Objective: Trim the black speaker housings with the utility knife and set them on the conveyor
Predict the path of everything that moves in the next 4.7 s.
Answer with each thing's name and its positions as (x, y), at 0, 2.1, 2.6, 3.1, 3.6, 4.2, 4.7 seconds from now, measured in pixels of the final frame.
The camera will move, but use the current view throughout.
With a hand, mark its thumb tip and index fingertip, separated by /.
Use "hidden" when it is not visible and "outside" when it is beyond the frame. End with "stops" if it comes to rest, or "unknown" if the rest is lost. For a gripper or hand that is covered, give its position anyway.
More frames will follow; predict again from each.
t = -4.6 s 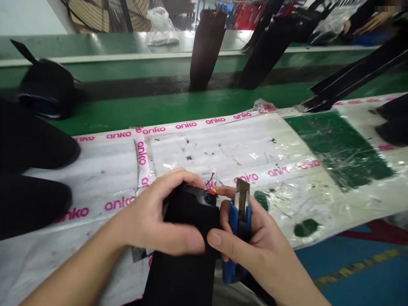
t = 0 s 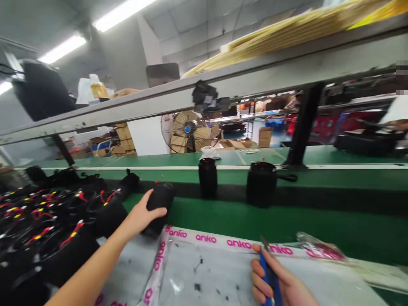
blue utility knife: (270, 274) (278, 302) (280, 286) (273, 296) outside (278, 305) (278, 305)
black speaker housing with blue end: (158, 207) (170, 195) stops
black speaker housing: (208, 177) (208, 177) (208, 177) outside outside outside outside
right hand: (261, 244)/(256, 249) (263, 256)/(259, 265) (259, 256)/(257, 265) (257, 249)/(249, 253) (252, 253)/(250, 257) (249, 262)/(252, 255) (251, 262)/(253, 257)

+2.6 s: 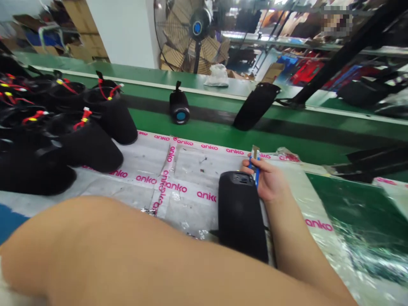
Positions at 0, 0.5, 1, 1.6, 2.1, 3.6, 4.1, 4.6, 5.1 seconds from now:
blue utility knife: (254, 168) (244, 173) (243, 179) (250, 178) (250, 179) (248, 178) (247, 179) (235, 187) (236, 182)
black speaker housing: (241, 217) (227, 197) (207, 208) (189, 214) (195, 215) (194, 213) (192, 216) (195, 196) (190, 179)
black speaker housing with strap: (256, 106) (256, 106) (256, 106) (256, 106) (256, 106) (256, 106) (256, 106) (256, 106) (224, 102)
right hand: (251, 152)/(247, 157) (253, 148)/(244, 151) (247, 150)/(243, 153) (245, 154)/(246, 152) (245, 155)/(246, 153) (246, 154)/(248, 152) (246, 154)/(247, 152) (230, 157)/(235, 154) (217, 89)/(224, 88)

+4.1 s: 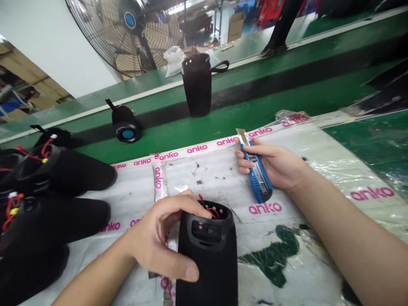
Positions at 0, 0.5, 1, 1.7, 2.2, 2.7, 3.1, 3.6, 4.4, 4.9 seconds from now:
blue utility knife: (255, 168) (246, 183) (244, 176) stops
black speaker housing: (207, 255) (190, 222) (164, 198) (155, 227) (152, 250) (149, 280) (145, 296) (157, 282) outside outside
black speaker housing with strap: (198, 85) (198, 85) (192, 90) outside hidden outside (235, 242) (226, 226) (238, 239) (261, 261)
left hand: (201, 286)/(213, 216) (189, 252)/(189, 201) (163, 210)/(166, 187) (152, 215)/(148, 192) unknown
right hand: (239, 147)/(241, 141) (223, 158)/(227, 150) (175, 82)/(183, 75) unknown

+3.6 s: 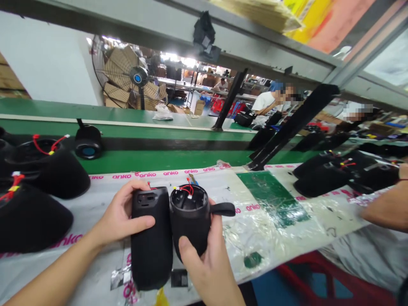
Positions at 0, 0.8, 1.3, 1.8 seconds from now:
black speaker housing: (152, 238) (157, 241) (167, 245) (163, 254)
black speaker housing with strap: (190, 221) (197, 225) (208, 239) (220, 254)
left hand: (154, 218)/(148, 193) (166, 226)/(149, 184) (180, 299)/(149, 222) outside/(157, 215)
right hand: (180, 235)/(203, 203) (184, 228)/(216, 201) unknown

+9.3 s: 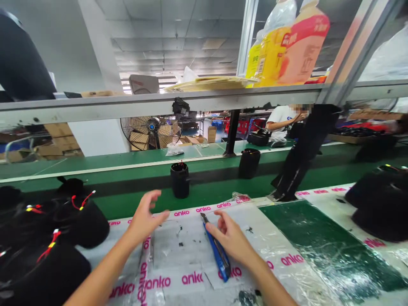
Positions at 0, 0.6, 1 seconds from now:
blue utility knife: (217, 249) (216, 233) (227, 233)
black speaker housing with strap: (180, 179) (187, 269) outside
left hand: (175, 212)/(170, 190) (185, 245)/(175, 221) outside/(192, 262)
right hand: (209, 218)/(213, 213) (213, 241)/(211, 225) (215, 226)/(228, 218)

